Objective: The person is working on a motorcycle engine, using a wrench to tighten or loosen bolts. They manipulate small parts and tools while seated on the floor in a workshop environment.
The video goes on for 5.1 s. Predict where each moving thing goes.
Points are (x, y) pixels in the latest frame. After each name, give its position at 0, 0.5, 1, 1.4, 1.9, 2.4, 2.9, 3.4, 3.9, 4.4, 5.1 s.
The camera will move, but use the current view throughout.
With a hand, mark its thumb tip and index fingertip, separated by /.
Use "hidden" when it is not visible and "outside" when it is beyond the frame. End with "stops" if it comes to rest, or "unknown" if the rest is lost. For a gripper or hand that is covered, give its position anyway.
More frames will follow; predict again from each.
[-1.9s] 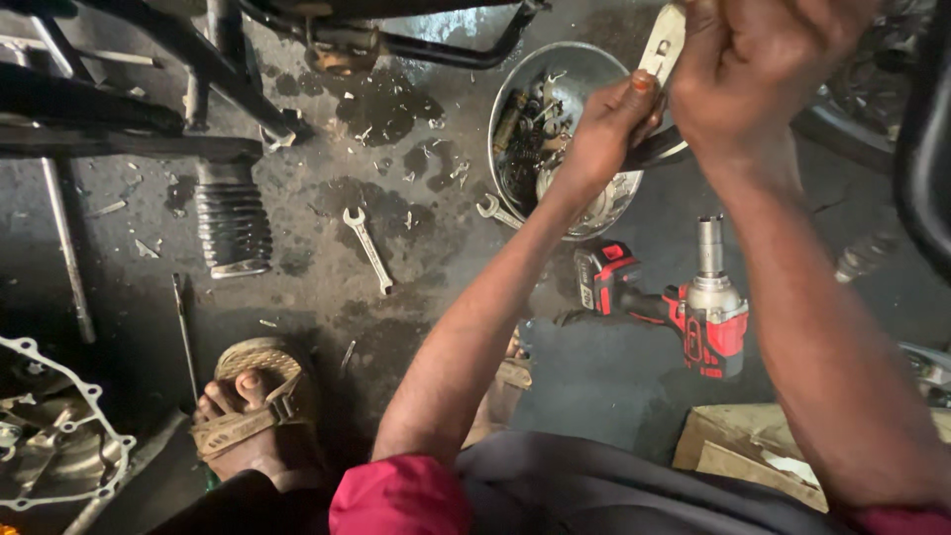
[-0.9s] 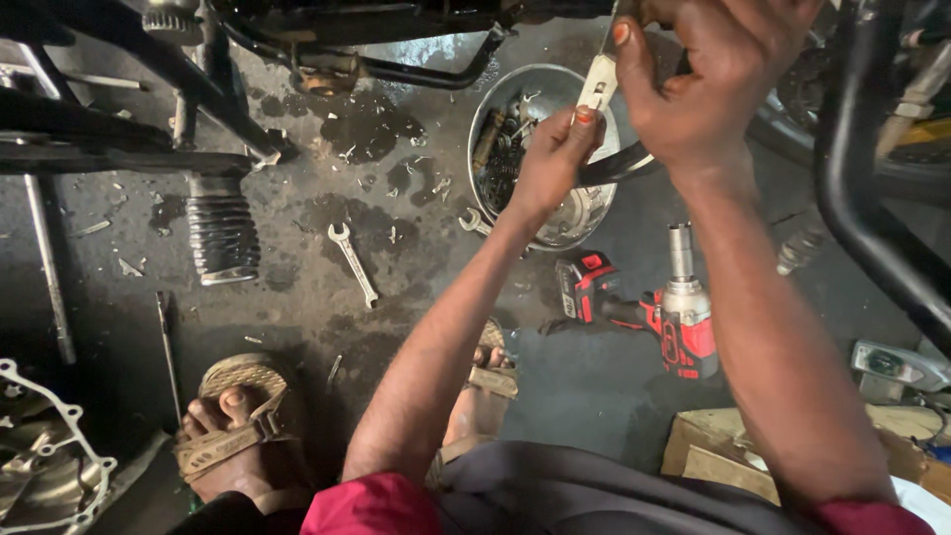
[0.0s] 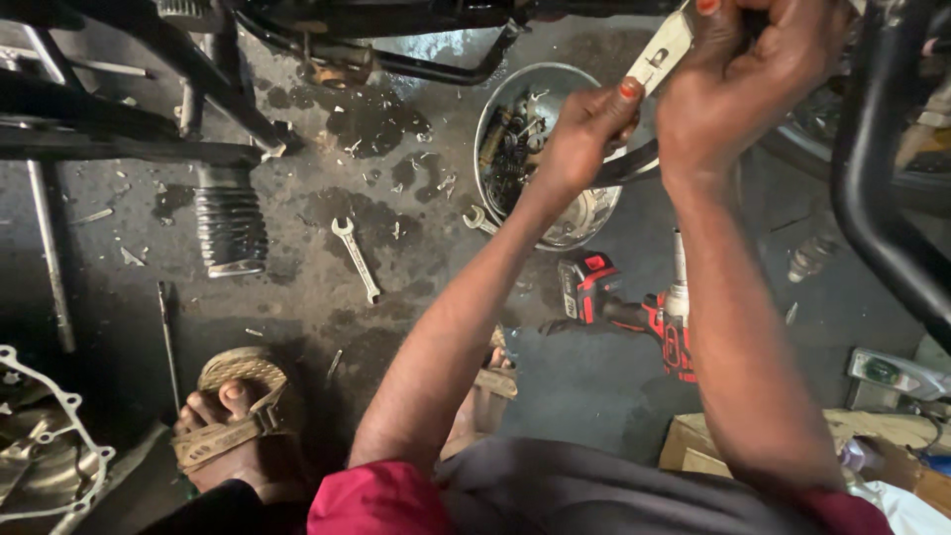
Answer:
white-handled utility knife: (661, 51) (629, 68) (635, 58) (618, 77) (609, 99) (589, 110) (588, 94) (560, 126) (585, 193) (610, 324) (592, 321)
left hand: (628, 84)/(621, 133) (608, 99)/(607, 146) (616, 95)/(626, 137) (599, 107)/(601, 150) (581, 138)/(574, 176) (546, 155)/(533, 148) (534, 133)/(525, 158) (517, 170)/(541, 197) (563, 247)/(561, 236) (589, 301)/(584, 251) (372, 258)/(380, 224)
right hand: outside/(727, 17) (675, 4)/(686, 32) unknown

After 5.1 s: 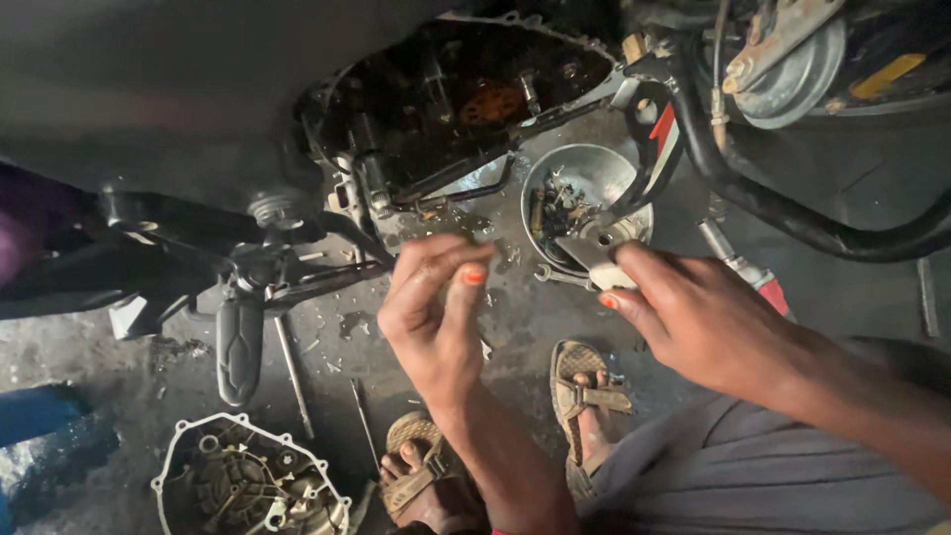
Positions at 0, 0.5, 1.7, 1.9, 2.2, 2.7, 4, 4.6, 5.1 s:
white-handled utility knife: (609, 273) (582, 158) (577, 136) (578, 138) (579, 124) (584, 127) (572, 109) (571, 143) (560, 110)
left hand: (483, 264)/(482, 252) (563, 212)/(534, 180) (589, 161)/(601, 158) (596, 159)/(609, 151) (612, 171)/(619, 151) (614, 158)/(620, 143) (615, 188)/(607, 166) (543, 193)/(549, 179) (527, 72)/(517, 59)
right hand: (608, 300)/(628, 282) (584, 146)/(581, 140) (599, 73)/(594, 94) (599, 65)/(600, 90) (602, 81)/(572, 93) (601, 69)/(588, 91) (554, 111)/(581, 74) (547, 170)/(576, 154) (546, 137)/(570, 138)

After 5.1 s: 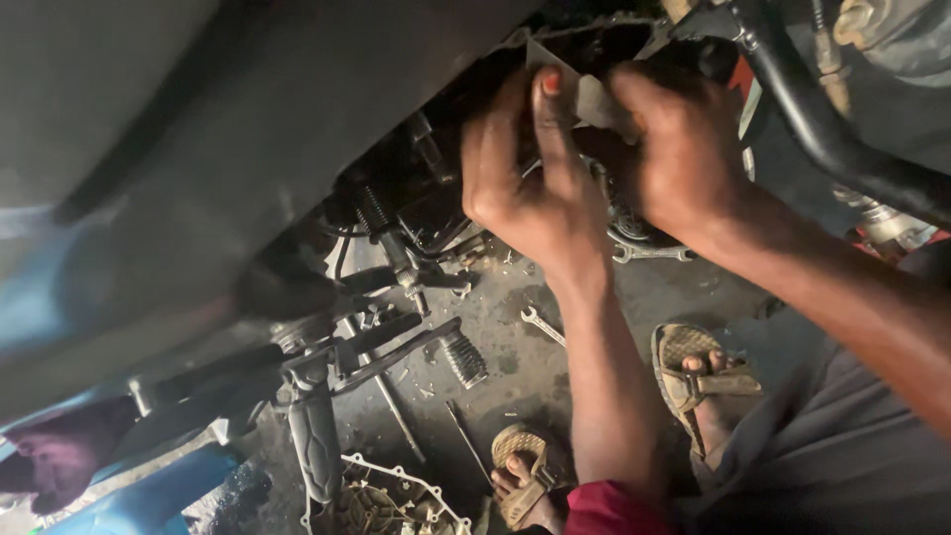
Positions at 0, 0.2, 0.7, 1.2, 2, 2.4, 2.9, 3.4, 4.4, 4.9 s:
white-handled utility knife: (599, 104) (599, 97) (585, 100) (576, 96) (568, 86) (566, 91) (572, 88) (573, 90) (578, 88) (572, 49)
left hand: (542, 80)/(526, 67) (544, 74)/(526, 59) (532, 89)/(522, 74) (540, 74)/(523, 61) (537, 73)/(532, 69) (540, 71)/(523, 60) (545, 68)/(536, 51) (552, 69)/(536, 52) (560, 66)/(541, 52) (572, 68)/(557, 62)
right hand: (590, 132)/(622, 126) (601, 112)/(616, 118) (573, 123)/(603, 114) (584, 100)/(585, 94) (594, 130)/(579, 71) (581, 135)/(569, 87) (564, 135)/(568, 76) (566, 135)/(576, 75) (573, 135)/(580, 84) (565, 136)/(570, 101)

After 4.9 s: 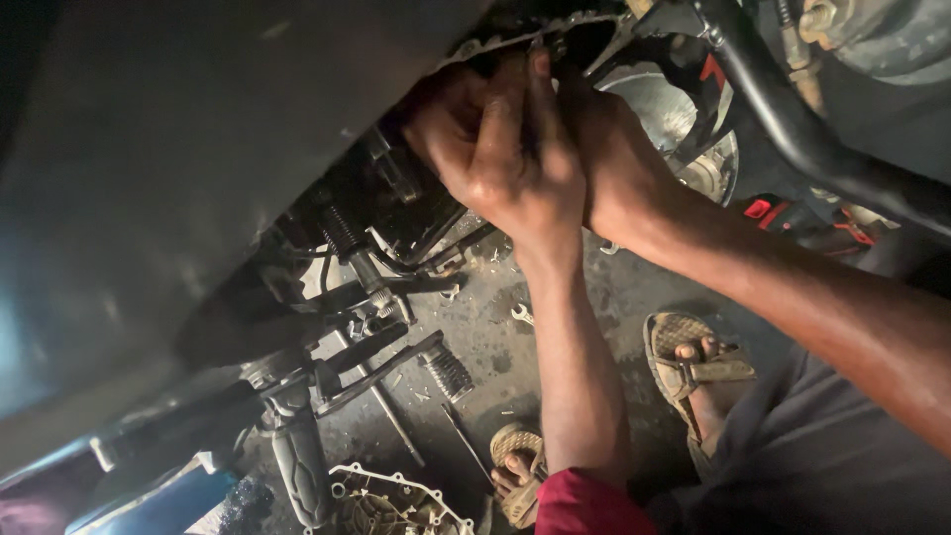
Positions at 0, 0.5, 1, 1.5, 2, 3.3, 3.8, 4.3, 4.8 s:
white-handled utility knife: (536, 48) (556, 35) (569, 29) (567, 35) (566, 41) (573, 34) (574, 51) (575, 67) (577, 60)
left hand: (536, 70)/(519, 66) (563, 59)/(542, 42) (581, 54)/(556, 45) (582, 52)/(563, 47) (576, 62)/(557, 58) (576, 60)/(556, 47) (581, 57)/(564, 50) (576, 71)/(559, 65) (576, 61)/(559, 49)
right hand: (538, 137)/(541, 100) (546, 138)/(553, 103) (552, 139)/(560, 102) (565, 116)/(556, 113) (556, 135)/(569, 101) (556, 148)/(562, 117) (549, 146)/(554, 117) (554, 140)/(558, 102) (553, 145)/(559, 98)

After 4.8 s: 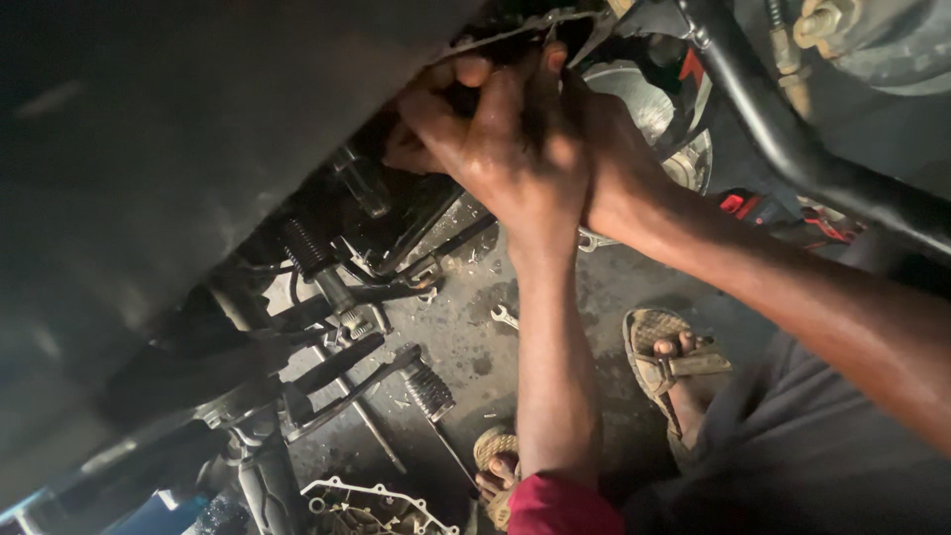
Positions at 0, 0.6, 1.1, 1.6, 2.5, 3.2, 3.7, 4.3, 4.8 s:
white-handled utility knife: (554, 59) hidden hidden hidden (549, 79) (530, 33) stops
left hand: (554, 62)/(536, 49) (555, 56)/(540, 47) (558, 62)/(545, 49) (556, 52)/(540, 36) (569, 81)/(543, 65) (551, 62)/(537, 49) (554, 65)/(550, 61) (549, 62)/(548, 60) (557, 60)/(546, 82)
right hand: (531, 147)/(535, 98) (529, 155)/(534, 118) (519, 152)/(530, 110) (513, 151)/(520, 124) (520, 123)/(513, 99) (514, 115)/(495, 109) (489, 119)/(488, 103) (511, 119)/(499, 121) (513, 120)/(500, 127)

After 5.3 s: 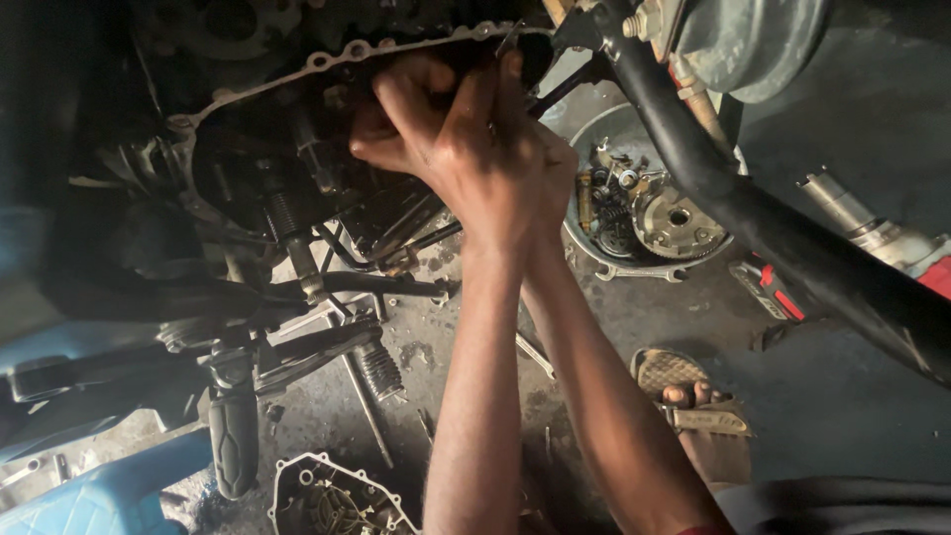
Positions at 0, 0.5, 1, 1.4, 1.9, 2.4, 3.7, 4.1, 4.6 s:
left hand: (511, 62)/(497, 64) (528, 62)/(522, 66) (509, 72)/(503, 79) (522, 79)/(517, 89) (512, 70)/(502, 80) (512, 68)/(508, 74) (519, 77)/(507, 87) stops

